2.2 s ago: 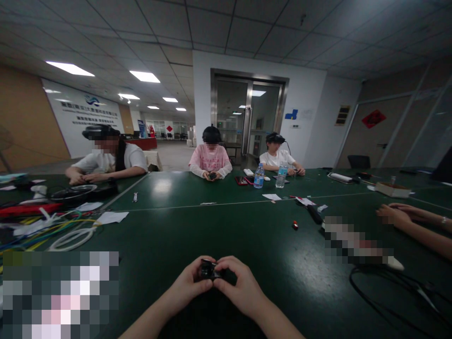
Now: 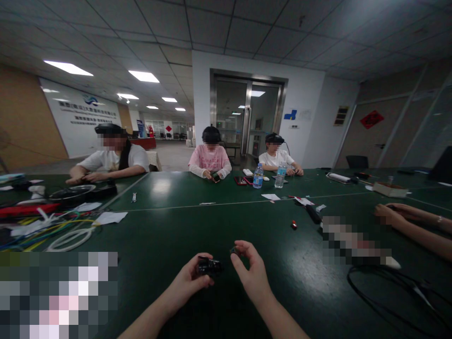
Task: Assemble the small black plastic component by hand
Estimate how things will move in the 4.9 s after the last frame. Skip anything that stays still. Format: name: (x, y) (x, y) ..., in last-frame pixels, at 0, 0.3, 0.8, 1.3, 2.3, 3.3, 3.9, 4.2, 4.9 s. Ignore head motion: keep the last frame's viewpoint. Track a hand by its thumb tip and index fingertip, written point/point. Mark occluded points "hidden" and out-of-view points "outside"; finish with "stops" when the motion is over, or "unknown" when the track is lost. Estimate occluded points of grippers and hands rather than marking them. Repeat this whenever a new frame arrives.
small dark clip piece: (233, 250) (220, 262) (212, 267) stops
right hand: (233, 255)/(234, 244) (220, 270)/(218, 261) (213, 280)/(210, 269) (214, 279)/(209, 267) (216, 281)/(213, 270) stops

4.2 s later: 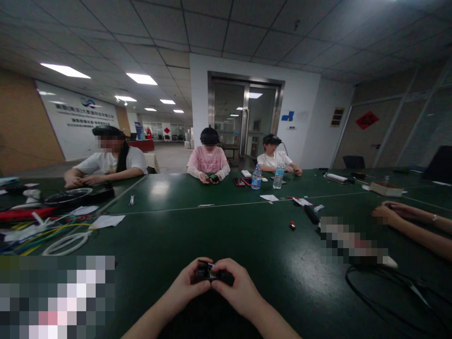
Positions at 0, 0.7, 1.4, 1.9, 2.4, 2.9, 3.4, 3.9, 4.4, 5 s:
small dark clip piece: (211, 269) (211, 267) (211, 268) (211, 268) (211, 268) (210, 268) (211, 267) (211, 266) (216, 265) (231, 254)
right hand: (213, 284)/(212, 272) (213, 285)/(211, 272) (213, 285)/(211, 273) (213, 288)/(210, 274) (214, 288)/(210, 274) (213, 287)/(210, 274) (213, 285)/(210, 273) (214, 283)/(210, 272) (220, 273)/(218, 265) (232, 257)/(230, 252)

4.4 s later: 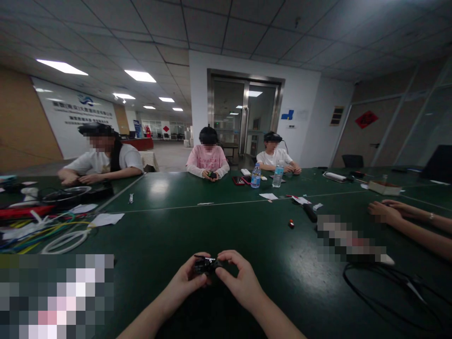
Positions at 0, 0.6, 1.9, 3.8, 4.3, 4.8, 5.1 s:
small dark clip piece: (215, 263) (231, 251) (210, 264) hidden hidden hidden hidden
right hand: (220, 270)/(217, 263) (231, 255)/(229, 249) (213, 278)/(210, 268) unknown

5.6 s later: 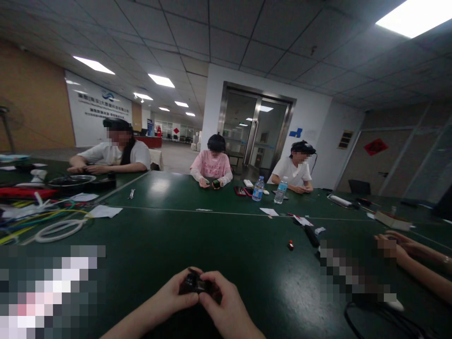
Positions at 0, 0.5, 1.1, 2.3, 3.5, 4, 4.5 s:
right hand: (200, 299)/(197, 281) (200, 296)/(199, 284) (202, 293)/(200, 280) (202, 298)/(200, 285) (203, 297)/(200, 283) (202, 298)/(200, 285) (211, 281)/(211, 272)

